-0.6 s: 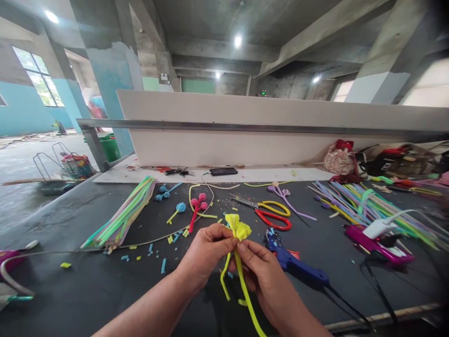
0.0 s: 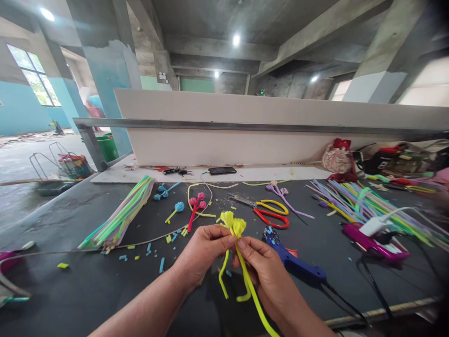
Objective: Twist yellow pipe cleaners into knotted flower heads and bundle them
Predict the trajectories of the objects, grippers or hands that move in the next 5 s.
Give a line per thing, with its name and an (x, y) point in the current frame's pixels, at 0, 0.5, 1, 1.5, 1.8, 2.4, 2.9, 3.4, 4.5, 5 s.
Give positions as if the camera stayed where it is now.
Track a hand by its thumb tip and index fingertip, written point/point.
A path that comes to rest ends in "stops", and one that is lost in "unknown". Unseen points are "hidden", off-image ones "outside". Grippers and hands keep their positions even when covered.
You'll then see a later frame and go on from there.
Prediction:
left hand: (239, 237)/(239, 248) (235, 232)/(232, 240) (235, 234)/(231, 241) (236, 236)/(233, 242) stops
right hand: (236, 239)/(233, 253) (235, 239)/(234, 255) (236, 239)/(232, 248) (235, 241)/(233, 250) (235, 241)/(233, 251) (235, 241)/(234, 251) (239, 237)/(237, 253) (237, 238)/(237, 253) (237, 237)/(241, 260) (235, 239)/(235, 255)

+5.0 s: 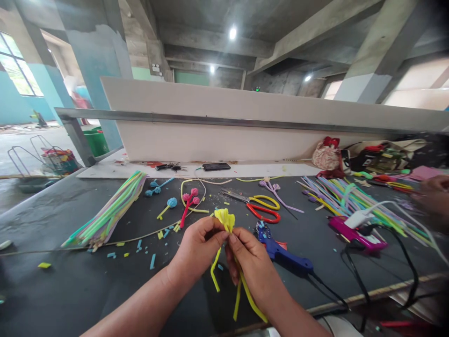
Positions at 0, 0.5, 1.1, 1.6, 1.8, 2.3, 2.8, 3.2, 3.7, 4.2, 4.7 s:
left hand: (227, 233)/(227, 237) (227, 227)/(227, 237) (229, 229)/(230, 234) (229, 229)/(226, 244) (230, 230)/(232, 246) (227, 226)/(225, 232) (232, 231)/(232, 241) (233, 232)/(234, 238) (235, 232)/(230, 238) (234, 230)/(231, 237) (234, 233)/(224, 235)
right hand: (228, 233)/(228, 248) (227, 235)/(225, 249) (225, 236)/(227, 247) (227, 233)/(225, 248) (230, 231)/(225, 247) (224, 234)/(218, 236) (233, 232)/(235, 219) (233, 230)/(237, 217) (230, 232)/(234, 218) (229, 232)/(229, 217) (228, 235)/(227, 229)

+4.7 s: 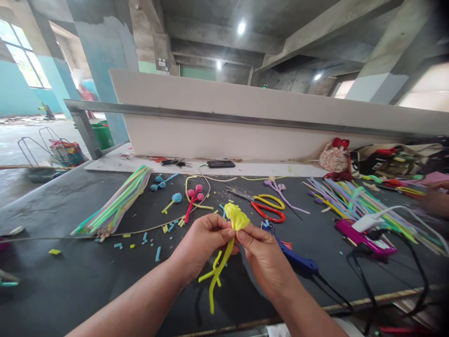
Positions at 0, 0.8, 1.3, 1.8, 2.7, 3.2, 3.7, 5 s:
yellow pipe cleaner flower with long stem: (234, 234) (242, 234) (234, 236) (235, 235) (239, 228) (240, 227) (236, 223) (234, 222)
yellow pipe cleaner flower: (231, 220) (239, 219) (233, 223) (231, 224) (232, 225) (235, 229) (233, 229) (228, 224)
left hand: (241, 231)/(230, 233) (239, 234)/(231, 229) (243, 236)/(233, 232) (238, 226)/(236, 228) (241, 228)/(235, 232) (245, 233)/(239, 236) (242, 232)/(238, 234) (236, 225)/(233, 223)
right hand: (236, 232)/(234, 226) (239, 229)/(240, 226) (234, 235)/(236, 236) (236, 232)/(236, 238) (239, 230)/(236, 235) (243, 227)/(246, 237) (240, 234)/(239, 239) (239, 231)/(238, 237)

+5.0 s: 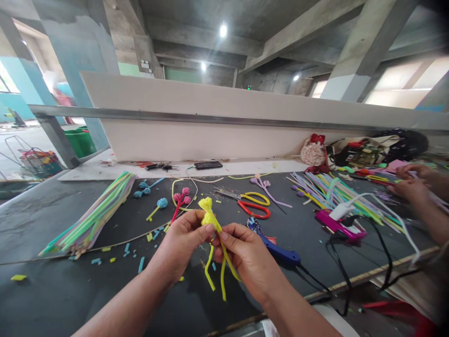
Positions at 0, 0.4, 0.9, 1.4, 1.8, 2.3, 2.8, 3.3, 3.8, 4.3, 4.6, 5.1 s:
yellow pipe cleaner flower with long stem: (215, 223) (216, 222) (217, 222) (216, 223) (217, 222) (225, 218) (234, 213) (224, 219) (221, 223) (226, 227) (218, 229) (195, 257)
yellow pipe cleaner flower: (209, 226) (208, 225) (209, 225) (209, 226) (210, 226) (218, 219) (228, 209) (218, 216) (216, 221) (220, 224) (211, 234) (190, 259)
left hand: (216, 225)/(214, 224) (215, 225)/(213, 223) (216, 225)/(213, 222) (217, 225)/(213, 223) (218, 228)/(215, 225) (210, 224)/(209, 209) (210, 229)/(211, 224) (215, 252)/(223, 263) (193, 264)/(207, 260) (195, 272)/(213, 263) (209, 269)/(214, 270) (205, 259)/(199, 262)
right hand: (220, 232)/(219, 237) (219, 231)/(221, 237) (222, 229)/(223, 236) (218, 232)/(219, 240) (221, 232)/(223, 237) (228, 225)/(227, 228) (234, 221)/(237, 219) (224, 229)/(225, 228) (221, 233)/(219, 232) (225, 231)/(222, 234) (218, 236)/(215, 242) (198, 260)/(198, 269)

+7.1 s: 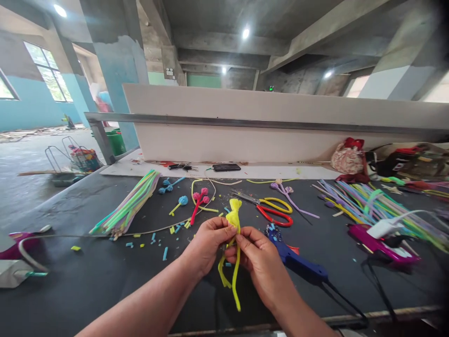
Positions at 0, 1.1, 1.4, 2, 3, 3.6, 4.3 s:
yellow pipe cleaner flower with long stem: (238, 230) (249, 227) (259, 224) (253, 232) (241, 229) (243, 231) (222, 244)
yellow pipe cleaner flower: (232, 227) (226, 243) (199, 233) (206, 238) (215, 247) stops
bundle of pastel pipe cleaners: (130, 203) (130, 203) (130, 203) (130, 203) (136, 193) (143, 197) (142, 197)
left hand: (239, 229)/(235, 232) (236, 229)/(230, 229) (210, 219)/(204, 219) (210, 226)/(207, 227) (123, 215)/(119, 203) (124, 214)/(124, 211) (128, 220)/(127, 214)
right hand: (235, 232)/(233, 235) (245, 225)/(248, 226) (256, 225)/(259, 216) (250, 227)/(253, 228) (241, 232)/(241, 222) (243, 233)/(240, 221) (222, 243)/(223, 230)

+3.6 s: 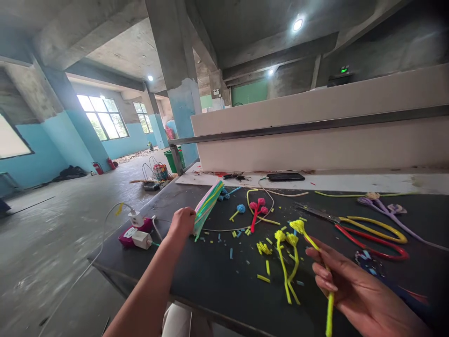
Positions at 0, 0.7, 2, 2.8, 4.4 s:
yellow pipe cleaner flower with long stem: (318, 251) (292, 258) (200, 210) (196, 207) (228, 242)
bundle of pastel pipe cleaners: (208, 204) (207, 204) (204, 204) (202, 204) (191, 211)
long yellow pipe cleaner: hidden hidden (177, 237) (169, 253) (270, 264)
teal pipe cleaner: hidden hidden (182, 235) (180, 252) (180, 252)
left hand: (196, 216)/(195, 214) (199, 222)/(197, 216) (164, 268)/(169, 278) (155, 291)/(155, 309) (187, 313)/(182, 336)
right hand: (318, 252)/(311, 240) (293, 257)/(291, 245) (193, 216)/(193, 210) (192, 229)/(191, 207) (209, 254)/(200, 231)

